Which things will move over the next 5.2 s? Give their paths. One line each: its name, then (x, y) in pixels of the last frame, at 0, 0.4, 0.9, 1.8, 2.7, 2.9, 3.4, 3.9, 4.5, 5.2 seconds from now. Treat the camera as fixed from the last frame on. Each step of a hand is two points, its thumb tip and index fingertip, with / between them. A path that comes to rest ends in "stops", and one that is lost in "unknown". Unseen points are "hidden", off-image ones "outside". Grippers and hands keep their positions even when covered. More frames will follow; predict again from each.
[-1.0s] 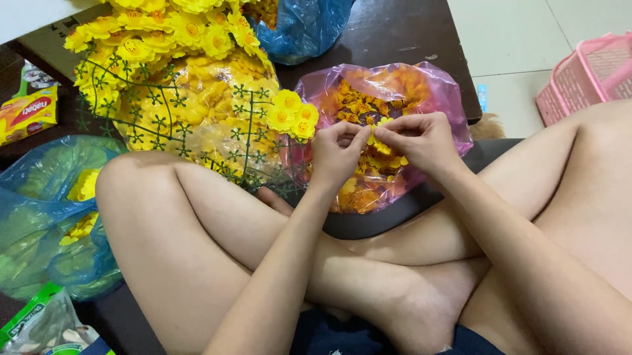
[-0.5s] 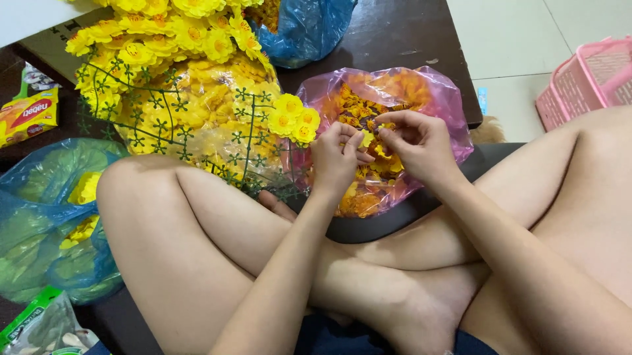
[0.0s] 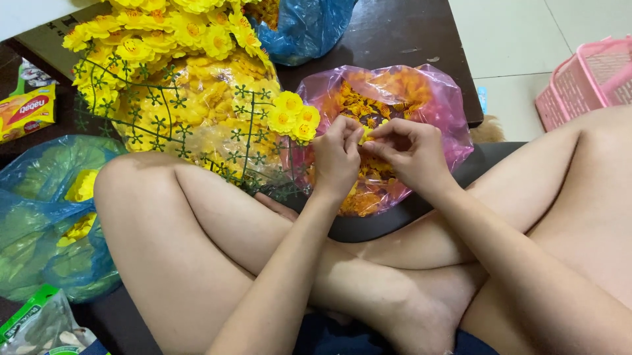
small yellow flower center: (365, 134) (368, 131) (369, 131) (379, 134) (424, 140) (405, 131) (393, 133) (392, 134) (394, 133) (388, 136)
yellow fabric petal layer: hidden hidden hidden hidden (353, 145) (352, 142) (372, 151) (374, 152) (374, 154) (373, 158)
left hand: (358, 128)/(363, 129) (358, 129)/(364, 128) (361, 130)/(368, 131) (363, 139)/(369, 129) (364, 178)/(359, 169) (365, 169)/(366, 165) (377, 146)/(362, 133) (372, 155)/(365, 138) (373, 154)/(365, 143) (367, 147)/(369, 148)
right hand: (365, 145)/(369, 133) (366, 141)/(370, 129) (363, 143)/(370, 132) (365, 149)/(373, 124) (404, 160)/(418, 137) (390, 158)/(394, 130) (381, 154)/(387, 129) (381, 155)/(384, 129) (380, 150)/(388, 125) (369, 154)/(375, 125)

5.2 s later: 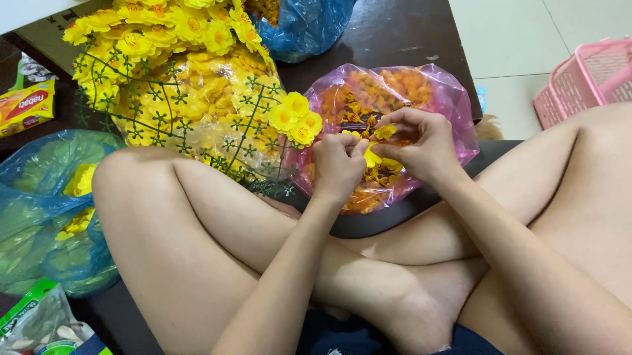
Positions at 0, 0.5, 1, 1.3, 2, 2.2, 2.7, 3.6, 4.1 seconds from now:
small yellow flower center: (386, 131) (391, 129) (417, 113) (410, 116) (412, 112) (403, 116) (382, 124) (372, 130) (376, 131)
yellow fabric petal layer: (371, 154) (373, 153) (387, 130) (385, 126) (383, 132) (375, 134) (361, 131) (365, 134) (369, 134)
left hand: (365, 142)/(367, 143) (372, 140)/(369, 142) (367, 163)/(364, 142) (388, 144)/(363, 127) (373, 157)/(378, 129) (375, 139)/(375, 135) (359, 128)/(356, 123) (366, 129)/(368, 120) (372, 132)/(377, 123)
right hand: (367, 149)/(373, 120) (376, 144)/(383, 120) (395, 129)/(413, 106) (382, 136)/(401, 113) (386, 127)/(403, 107) (381, 134)/(395, 111) (374, 132)/(381, 113) (370, 140)/(373, 129) (368, 140)/(381, 128)

